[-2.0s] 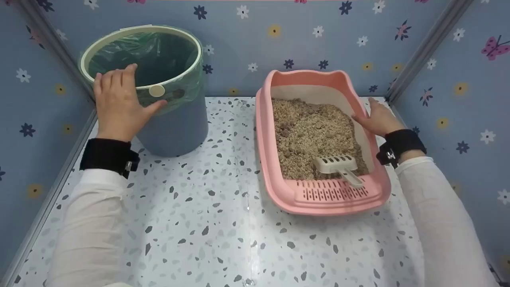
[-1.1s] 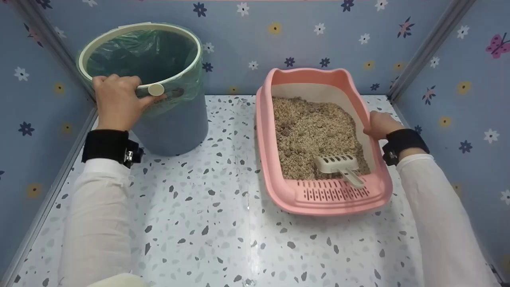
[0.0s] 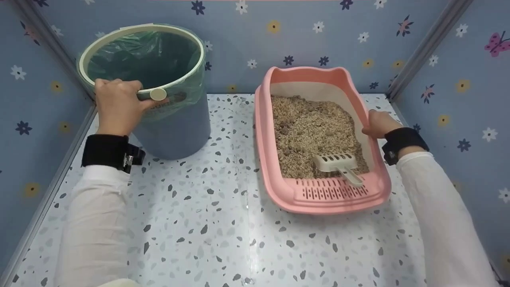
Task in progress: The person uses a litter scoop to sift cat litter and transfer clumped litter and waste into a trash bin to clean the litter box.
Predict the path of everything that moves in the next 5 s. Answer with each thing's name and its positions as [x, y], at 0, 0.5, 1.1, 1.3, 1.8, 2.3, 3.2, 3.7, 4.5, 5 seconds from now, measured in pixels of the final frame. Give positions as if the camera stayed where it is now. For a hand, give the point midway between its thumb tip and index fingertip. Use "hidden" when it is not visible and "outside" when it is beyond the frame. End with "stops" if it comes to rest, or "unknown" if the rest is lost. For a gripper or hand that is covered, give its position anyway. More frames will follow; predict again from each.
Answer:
blue trash bin with green liner: [153, 89] [157, 93] [165, 99] [171, 102] [178, 110] [186, 119] [191, 132] stops
beige slotted litter scoop: [339, 164] [339, 164] [339, 164] [339, 164] [339, 164] [339, 164] [339, 164] [339, 164] [339, 164] [324, 163]
left hand: [146, 99] [152, 106] [160, 117] [164, 121] [172, 135] [178, 150] [183, 170] stops
right hand: [361, 122] [360, 122] [360, 122] [360, 122] [360, 123] [360, 122] [360, 122] [361, 122] [331, 138] [329, 166]

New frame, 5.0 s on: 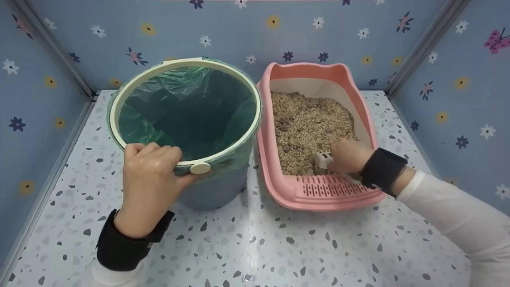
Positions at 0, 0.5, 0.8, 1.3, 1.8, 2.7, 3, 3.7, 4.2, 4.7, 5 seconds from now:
beige slotted litter scoop: [324, 160] [323, 161] [323, 160] [323, 158] [322, 150] [321, 113] [314, 109] [277, 153] [259, 196] [263, 207] [263, 202]
left hand: [186, 168] [186, 168] [186, 168] [186, 168] [186, 168] [188, 167] [197, 160] [221, 153] [229, 168] [239, 200] [244, 202]
right hand: [329, 163] [336, 167] [335, 165] [333, 162] [330, 158] [331, 132] [328, 132] [311, 174] [303, 207] [297, 213] [296, 206]

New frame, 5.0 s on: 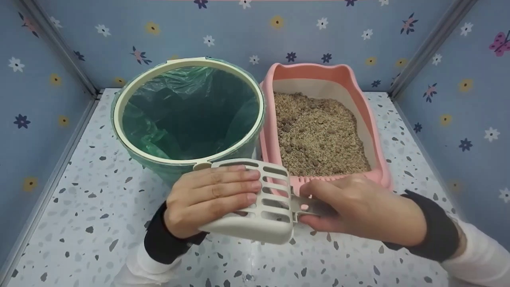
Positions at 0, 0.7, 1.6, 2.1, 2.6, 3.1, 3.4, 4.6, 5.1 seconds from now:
beige slotted litter scoop: [265, 203] [262, 189] [256, 182] [267, 193] [270, 191] [295, 161] [319, 138] [361, 114] [353, 131]
left hand: [246, 201] [246, 174] [229, 160] [243, 169] [246, 169] [218, 154] [169, 133] [112, 92] [118, 95]
right hand: [298, 206] [298, 180] [303, 160] [311, 147] [322, 160] [351, 139] [379, 125] [405, 113] [388, 120]

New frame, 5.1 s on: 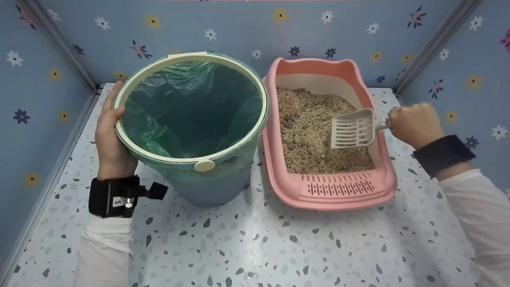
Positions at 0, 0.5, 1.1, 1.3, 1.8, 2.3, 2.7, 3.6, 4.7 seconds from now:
beige slotted litter scoop: [357, 128] [354, 142] [343, 146] [340, 147] [337, 148] [331, 148] [318, 148] [304, 147] [304, 123]
right hand: [394, 117] [380, 126] [363, 133] [360, 133] [360, 134] [353, 136] [340, 136] [325, 136] [325, 127]

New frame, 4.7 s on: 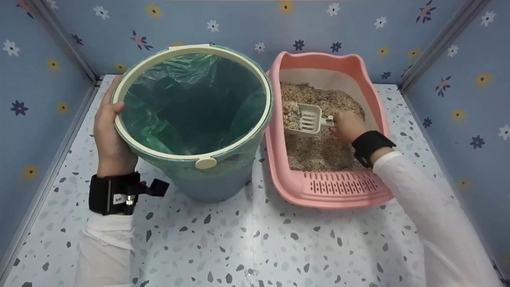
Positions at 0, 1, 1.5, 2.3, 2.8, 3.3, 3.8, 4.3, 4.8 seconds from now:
beige slotted litter scoop: [308, 119] [325, 88] [337, 78] [336, 86] [336, 91] [335, 96] [337, 108] stops
scoopful of litter clumps: [292, 116] [319, 84] [335, 75] [336, 87] [338, 95] [336, 101] [334, 103] [332, 106] [334, 101]
right hand: [328, 124] [342, 107] [345, 101] [362, 98] [364, 102] [360, 109] [355, 123] [362, 112] [363, 105]

